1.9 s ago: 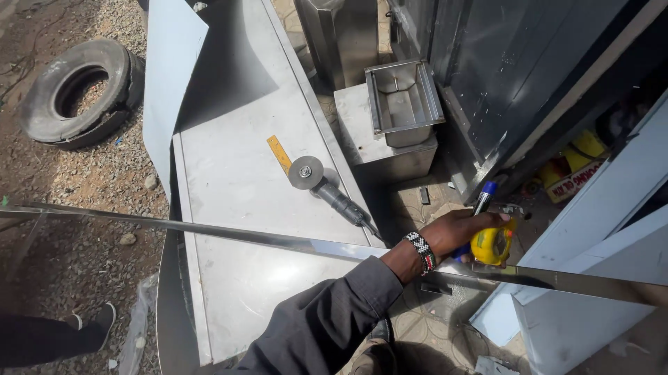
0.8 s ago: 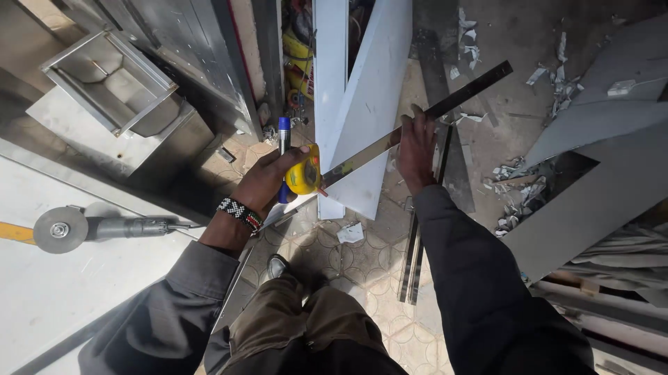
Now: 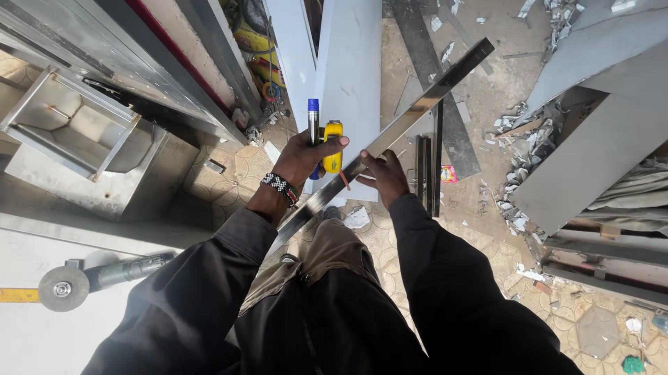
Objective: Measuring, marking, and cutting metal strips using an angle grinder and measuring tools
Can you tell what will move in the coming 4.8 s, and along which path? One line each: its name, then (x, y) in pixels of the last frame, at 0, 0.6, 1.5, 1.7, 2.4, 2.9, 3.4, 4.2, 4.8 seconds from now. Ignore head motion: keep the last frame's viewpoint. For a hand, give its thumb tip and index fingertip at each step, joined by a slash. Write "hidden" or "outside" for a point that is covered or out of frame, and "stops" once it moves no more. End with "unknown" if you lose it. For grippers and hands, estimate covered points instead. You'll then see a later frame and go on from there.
long shiny metal square tube: (308, 210) (199, 216) (171, 255) stops
yellow tape measure: (332, 148) (274, 102) (294, 137) (307, 129) (274, 117) (250, 131) (250, 146) (212, 123) (280, 129)
blue and black marker pen: (313, 133) (252, 93) (277, 110) (295, 98) (316, 80) (303, 125) (297, 153) (332, 171) (316, 85)
blue marker cap: (313, 105) (244, 65) (278, 88) (299, 78) (280, 63) (280, 105) (272, 117) (206, 80) (262, 83)
left hand: (347, 139)/(337, 137) (285, 91)/(278, 99) (300, 114)/(298, 116) (313, 104)/(313, 114) (262, 83)/(259, 56) (271, 105)/(285, 92) (276, 110)/(283, 130) (184, 61)/(211, 80) (236, 65)/(269, 74)
right hand: (368, 146)/(383, 146) (305, 87)/(316, 94) (297, 109)/(298, 107) (315, 81)/(313, 82) (332, 86)/(336, 83) (298, 131)/(302, 123) (289, 134)/(281, 158) (324, 148)/(312, 167) (296, 78)/(293, 73)

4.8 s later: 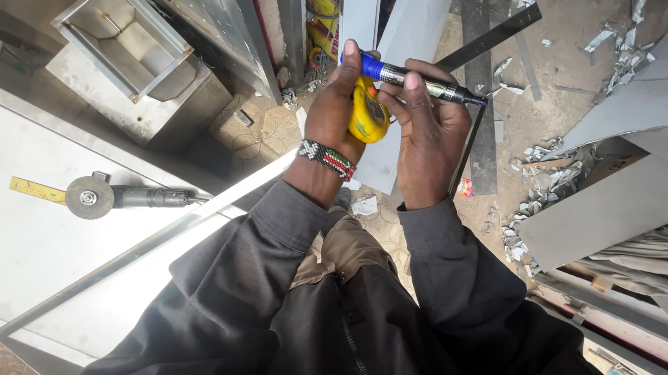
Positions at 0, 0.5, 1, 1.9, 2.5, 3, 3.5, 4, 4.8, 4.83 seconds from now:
long shiny metal square tube: (256, 179) (256, 179) (256, 179) (311, 149) (215, 205) (187, 221) (168, 228) (167, 229) (149, 234) (143, 238)
yellow tape measure: (366, 115) (385, 111) (396, 120) (297, 172) (206, 218) (177, 233) (170, 235) (172, 234) (168, 237) (164, 239)
blue and black marker pen: (423, 84) (460, 74) (477, 92) (583, 9) (357, 102) (247, 161) (221, 190) (220, 194) (227, 179) (239, 175)
blue marker cap: (365, 66) (411, 61) (444, 127) (405, 122) (380, 118) (260, 144) (232, 176) (232, 183) (242, 197) (251, 193)
left hand: (350, 42)/(372, 58) (377, 51)/(396, 51) (415, 94)/(403, 87) (309, 156)/(312, 163) (215, 212)/(212, 215) (180, 231)/(178, 232) (168, 235)/(170, 232) (171, 235)/(173, 233) (176, 233)/(176, 238) (173, 234)/(174, 242)
right hand: (416, 76)/(408, 68) (502, 65)/(475, 61) (443, 85)/(473, 88) (551, 7)/outside (352, 90)/(344, 81) (235, 173)/(239, 166) (210, 198)/(212, 196) (210, 203)/(210, 201) (219, 181)/(216, 171) (228, 174)/(227, 165)

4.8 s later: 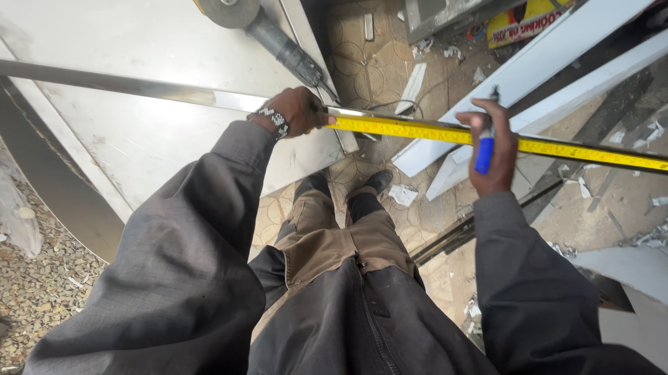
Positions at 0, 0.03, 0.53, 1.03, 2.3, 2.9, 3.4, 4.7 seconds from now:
long shiny metal square tube: (336, 110) (336, 113) (361, 168) (361, 168) (361, 168) (320, 187) (368, 129) (312, 108)
yellow tape measure: (316, 119) (318, 120) (354, 189) (337, 230) (194, 51) stops
blue and black marker pen: (487, 125) (500, 129) (546, 147) (438, 169) hidden (458, 236) (466, 214) (409, 154)
blue marker cap: (484, 155) (493, 157) (521, 179) (430, 191) hidden (448, 245) (451, 225) (412, 157)
yellow try square with dark handle: (200, 6) (200, 6) (200, 6) (200, 6) outside (471, 164) (487, 164) (375, 105)
left hand: (332, 123)/(319, 125) (335, 124)/(321, 130) (408, 136)/(379, 174) (358, 170)/(355, 174) outside (362, 231)/(373, 168) (347, 129)/(360, 121) (330, 137)/(367, 120)
right hand: (477, 120)/(476, 105) (490, 120)/(491, 106) (540, 120)/(548, 113) (424, 165)/(433, 155) unknown

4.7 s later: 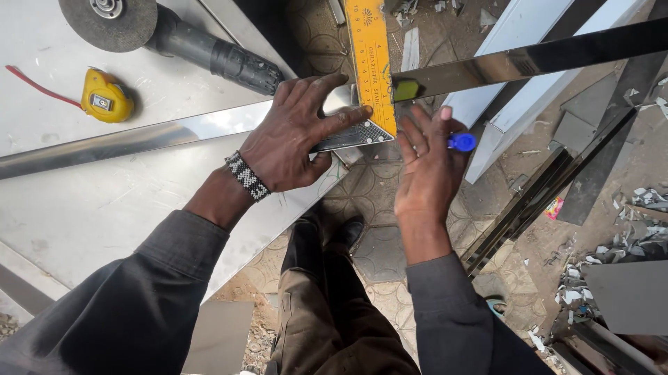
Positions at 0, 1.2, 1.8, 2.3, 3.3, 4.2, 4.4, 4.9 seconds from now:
long shiny metal square tube: (261, 115) (404, 187) (407, 187) (410, 189) (419, 193) (419, 179) stops
blue and black marker pen: (455, 140) (557, 173) (604, 206) (568, 197) (555, 165) (616, 189) (576, 189) (572, 202)
blue marker cap: (463, 143) (571, 175) (636, 239) (602, 217) (562, 187) (656, 208) (611, 205) (604, 210)
yellow try square with dark handle: (374, 78) (529, 155) (539, 158) (533, 170) (537, 178) (537, 173) stops
left hand: (320, 152)/(369, 106) (469, 203)/(491, 184) (465, 209)/(500, 187) (460, 213)/(493, 185) (467, 217)/(492, 191) (470, 200)/(493, 173) stops
right hand: (442, 111)/(435, 111) (559, 160)/(566, 171) (611, 191)/(590, 176) (559, 187)/(548, 176) (533, 188)/(547, 164) (607, 179)/(583, 163) (563, 182)/(560, 171) (555, 194)/(549, 190)

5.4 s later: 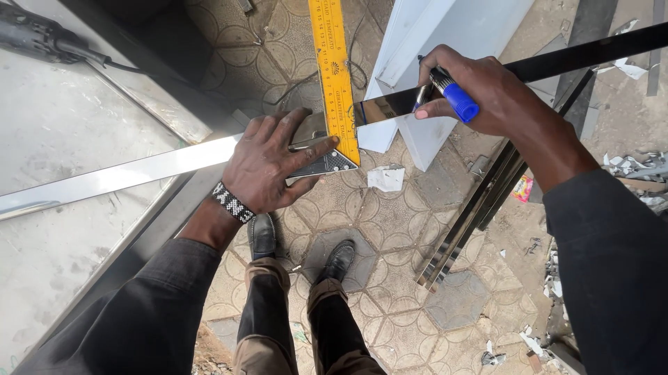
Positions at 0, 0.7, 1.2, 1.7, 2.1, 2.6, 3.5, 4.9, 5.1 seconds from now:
long shiny metal square tube: (235, 147) (226, 146) (235, 149) (233, 147) (233, 148) (233, 149) (232, 152) (221, 150) (201, 154)
blue and black marker pen: (441, 81) (407, 101) (415, 114) (387, 129) (378, 145) (434, 96) (432, 90) (444, 85) (440, 95)
blue marker cap: (460, 102) (406, 139) (414, 151) (424, 145) (404, 159) (438, 121) (433, 126) (446, 122) (442, 131)
yellow try square with dark handle: (336, 94) (311, 89) (325, 95) (324, 96) (324, 99) (315, 99) (317, 105) (306, 99) (257, 96)
left hand: (317, 176)/(334, 135) (311, 166)/(321, 137) (314, 169)/(326, 139) (314, 168)/(327, 137) (314, 169)/(327, 138) (299, 179)/(317, 144) (301, 177)/(318, 140) (300, 173)/(314, 137) (286, 157)/(283, 121)
right hand: (415, 117)/(423, 80) (385, 129)/(399, 100) (391, 127)/(405, 106) (373, 129)/(371, 111) (364, 145)/(359, 130) (409, 117)/(424, 97) (407, 127)/(420, 96) (420, 98)/(428, 68) (414, 111)/(420, 82)

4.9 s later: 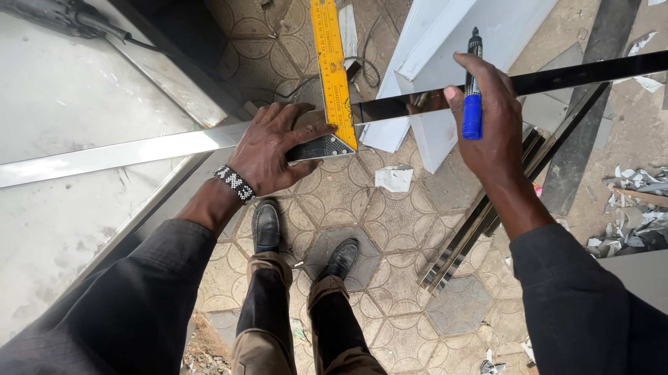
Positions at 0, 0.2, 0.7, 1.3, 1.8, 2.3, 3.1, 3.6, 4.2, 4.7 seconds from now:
long shiny metal square tube: (240, 134) (229, 136) (212, 143) (277, 141) (244, 158) (276, 177) (253, 151) (258, 155) stops
blue and black marker pen: (473, 78) (466, 89) (479, 83) (498, 80) (439, 91) (414, 45) (312, 112) (238, 108) (66, 13) (33, 66)
blue marker cap: (472, 117) (466, 127) (479, 126) (486, 120) (433, 127) (422, 77) (313, 42) (182, 42) (61, 45) outside
yellow try square with dark handle: (334, 83) (294, 74) (259, 78) (245, 47) outside outside stops
left hand: (316, 163)/(334, 127) (304, 145)/(305, 109) (251, 150)/(262, 108) (211, 94)/(208, 88) outside (199, 157)/(174, 114) (252, 61)/(268, 46) (183, 31)/(186, 23) (37, 33)/(49, 46) outside
right hand: (447, 90)/(457, 60) (438, 105)/(446, 76) (464, 114)/(469, 79) (470, 97)/(493, 65) (416, 105)/(434, 74) (396, 43)/(417, 22) (308, 73)/(296, 102) (216, 112)/(238, 131) outside (35, 62)/(69, 78)

